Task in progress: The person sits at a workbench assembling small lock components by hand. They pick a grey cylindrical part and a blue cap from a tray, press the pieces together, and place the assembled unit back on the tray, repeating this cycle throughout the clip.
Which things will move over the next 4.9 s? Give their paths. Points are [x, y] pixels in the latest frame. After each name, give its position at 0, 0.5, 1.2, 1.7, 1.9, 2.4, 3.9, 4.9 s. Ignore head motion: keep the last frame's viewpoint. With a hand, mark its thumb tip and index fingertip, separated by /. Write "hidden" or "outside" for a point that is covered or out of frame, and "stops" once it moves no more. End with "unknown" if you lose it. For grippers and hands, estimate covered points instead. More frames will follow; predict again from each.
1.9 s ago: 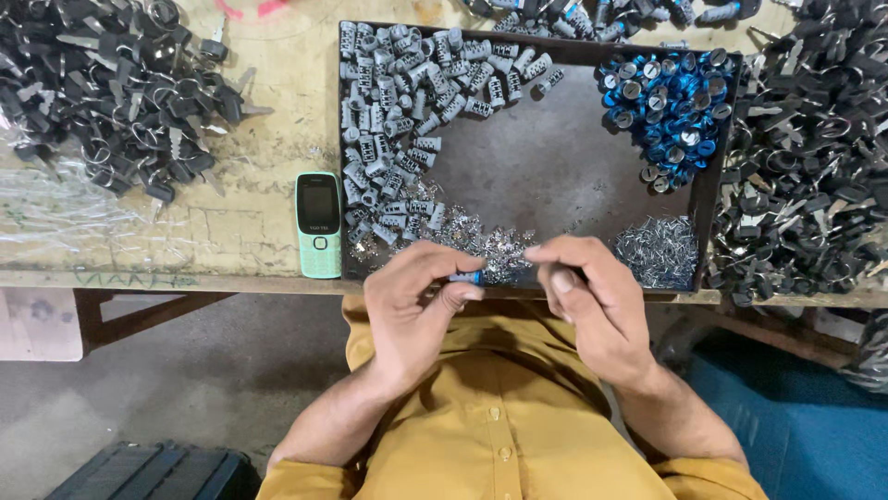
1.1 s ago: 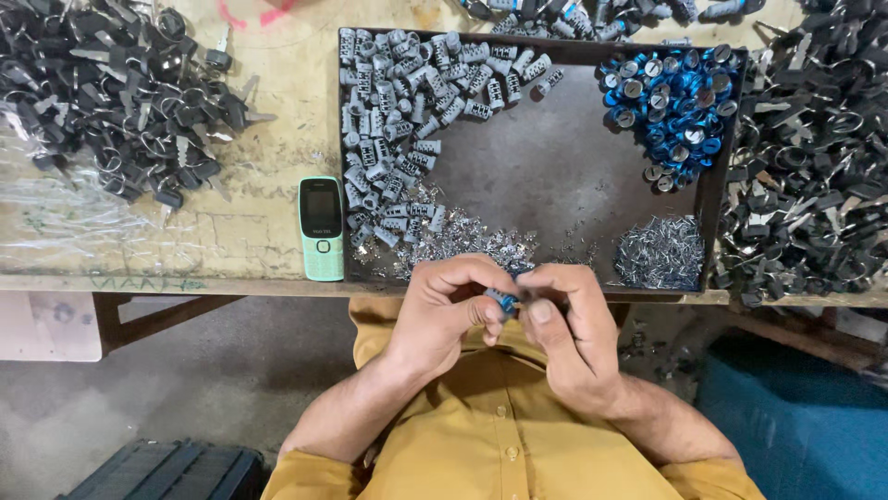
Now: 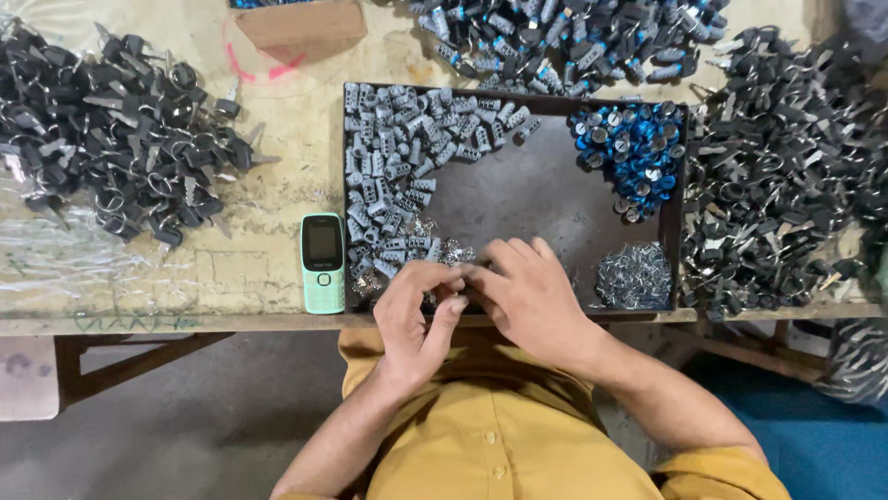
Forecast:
left hand: [462, 290]/[455, 271] [455, 300]/[446, 290] [482, 348]/[478, 342] [475, 331]/[475, 325] [488, 331]/[483, 318] [489, 338]/[484, 329] [518, 327]/[512, 330] [519, 320]/[512, 326]
right hand: [488, 299]/[467, 274] [480, 281]/[466, 271] [488, 346]/[500, 337] [498, 329]/[505, 312] [505, 326]/[516, 303] [509, 330]/[514, 315] [544, 325]/[547, 317] [533, 318]/[534, 304]

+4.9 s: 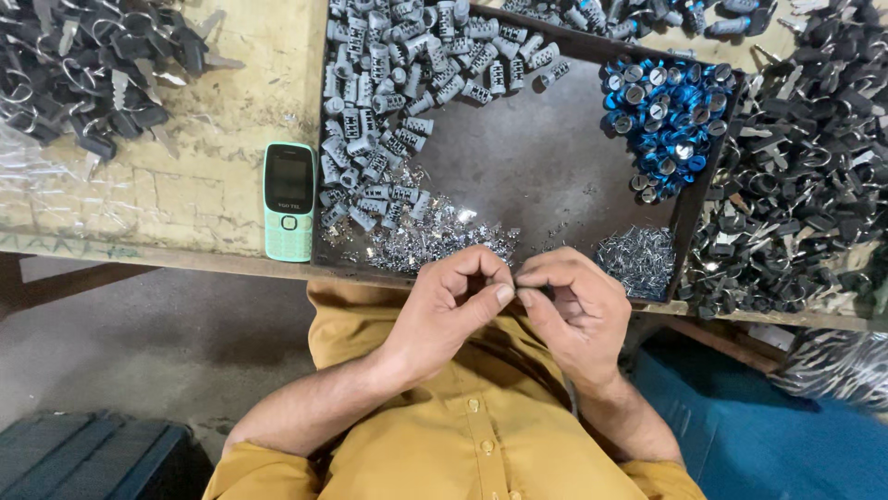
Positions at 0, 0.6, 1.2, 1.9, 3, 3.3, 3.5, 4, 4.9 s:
grey slotted lock cylinder: hidden hidden hidden hidden hidden hidden hidden [517, 254] [519, 285]
left hand: [507, 292]/[499, 297] [489, 292]/[484, 293] [487, 293]/[480, 297] [514, 282]/[510, 288] [516, 277]/[508, 281] [469, 252]/[463, 259] [454, 256]/[448, 260] [487, 260]/[478, 266] [500, 286]/[488, 283]
right hand: [523, 292]/[527, 278] [630, 237]/[625, 230] [627, 228]/[612, 223] [524, 291]/[536, 285] [521, 285]/[539, 271] [521, 159]/[518, 136] [436, 145]/[427, 127] [514, 262]/[535, 239] [521, 287]/[525, 271]

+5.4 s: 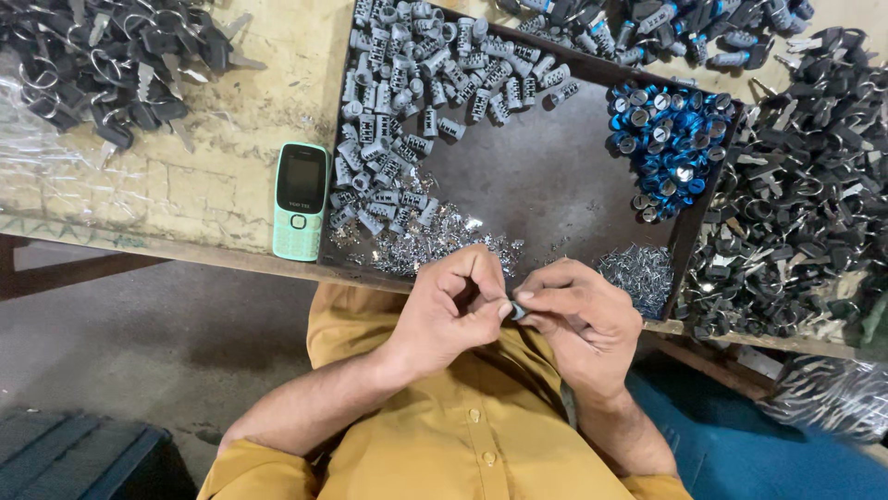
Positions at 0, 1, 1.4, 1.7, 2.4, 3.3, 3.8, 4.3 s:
grey slotted lock cylinder: [516, 310] hidden hidden hidden hidden hidden [475, 284] hidden
blue metal cap: hidden hidden [590, 214] [517, 282] [508, 285] [501, 272] [498, 291] hidden
black-headed keys on a ring: hidden hidden hidden hidden hidden [729, 278] [538, 294] [542, 308]
left hand: [509, 311]/[484, 304] [470, 288]/[473, 276] [492, 291]/[487, 281] [502, 305]/[495, 293] [501, 294]/[503, 276] [497, 272]/[498, 260] [500, 297]/[502, 278] [486, 311]/[501, 292]
right hand: [521, 312]/[527, 299] [620, 139]/[635, 118] [601, 216]/[601, 200] [516, 300]/[523, 268] [533, 306]/[554, 272] [747, 272]/[760, 259] [538, 304]/[556, 286] [510, 308]/[519, 299]

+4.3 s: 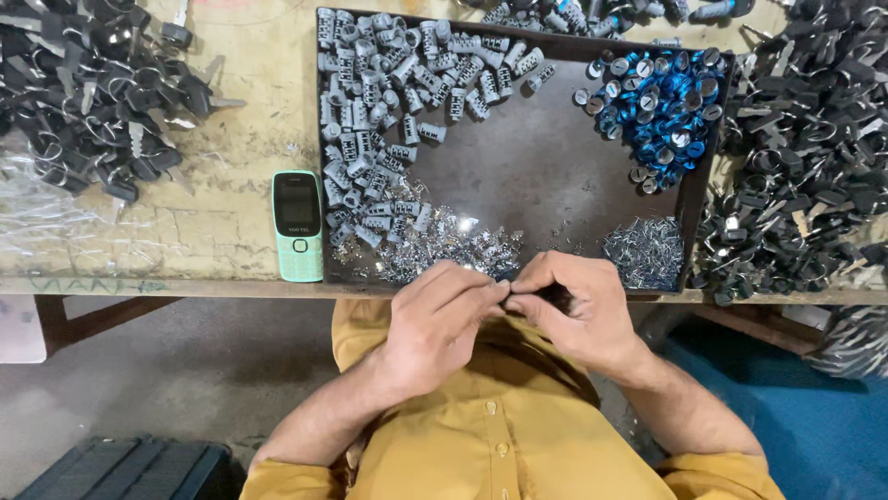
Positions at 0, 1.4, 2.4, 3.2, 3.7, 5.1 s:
black-headed keys on a ring: [547, 294] [539, 139] stops
left hand: [491, 304]/[501, 285] [473, 277]/[466, 264] [508, 314]/[505, 314] [493, 305]/[483, 304] [527, 295]/[519, 301] [515, 303]/[511, 307]
right hand: [515, 298]/[523, 288] [517, 228]/[514, 215] [509, 318]/[527, 310] [620, 209]/[626, 205] [540, 296]/[546, 293] [677, 269]/[686, 257]

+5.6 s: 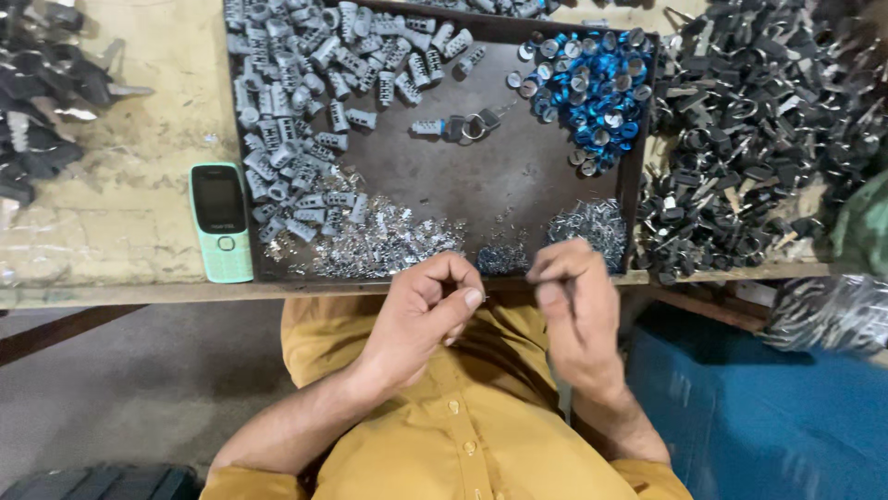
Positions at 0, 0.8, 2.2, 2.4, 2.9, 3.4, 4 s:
grey slotted lock cylinder: hidden hidden hidden [442, 239] [469, 274] [469, 287] [461, 284]
left hand: [479, 295]/[473, 300] [466, 281]/[468, 288] [412, 269]/[405, 278] [415, 263]/[410, 271] [443, 278]/[439, 282] [449, 285]/[440, 287] [451, 288]/[436, 293]
right hand: [545, 281]/[549, 276] [481, 292]/[493, 288] [390, 119]/[361, 84] [449, 242]/[449, 218] [480, 272]/[464, 255] [476, 276]/[462, 268] [474, 275]/[460, 263]

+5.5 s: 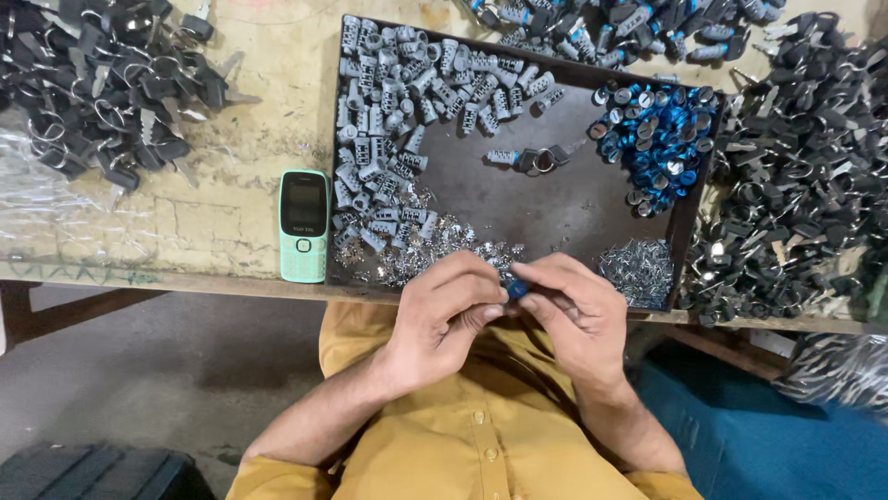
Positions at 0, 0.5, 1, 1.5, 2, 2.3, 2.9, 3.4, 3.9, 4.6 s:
black-headed keys on a ring: [542, 160] [542, 160] [542, 160] [552, 167] [519, 318] [524, 295] [541, 293] [557, 291] [552, 325] [515, 278]
grey slotted lock cylinder: [504, 287] [485, 291] [474, 281] [464, 272] [470, 289] [475, 292] [485, 296] [490, 297] [507, 320] [486, 278]
blue metal cap: [516, 289] [491, 291] [481, 280] [471, 269] [482, 288] [488, 291] [499, 298] [498, 300] [518, 322] [501, 275]
left hand: [501, 309]/[497, 297] [488, 301]/[480, 266] [510, 309]/[518, 289] [470, 274]/[473, 261] [454, 285]/[487, 270] [490, 304]/[500, 287] [495, 304]/[498, 283] [482, 295]/[500, 289] [501, 314]/[515, 312] [502, 315]/[488, 260]
right hand: [526, 298]/[517, 268] [500, 352]/[502, 288] [491, 310]/[508, 287] [550, 184]/[559, 149] [513, 313]/[508, 298] [518, 297]/[528, 254] [512, 291]/[497, 256] [499, 329]/[515, 283] [485, 353]/[530, 302] [518, 293]/[501, 246]

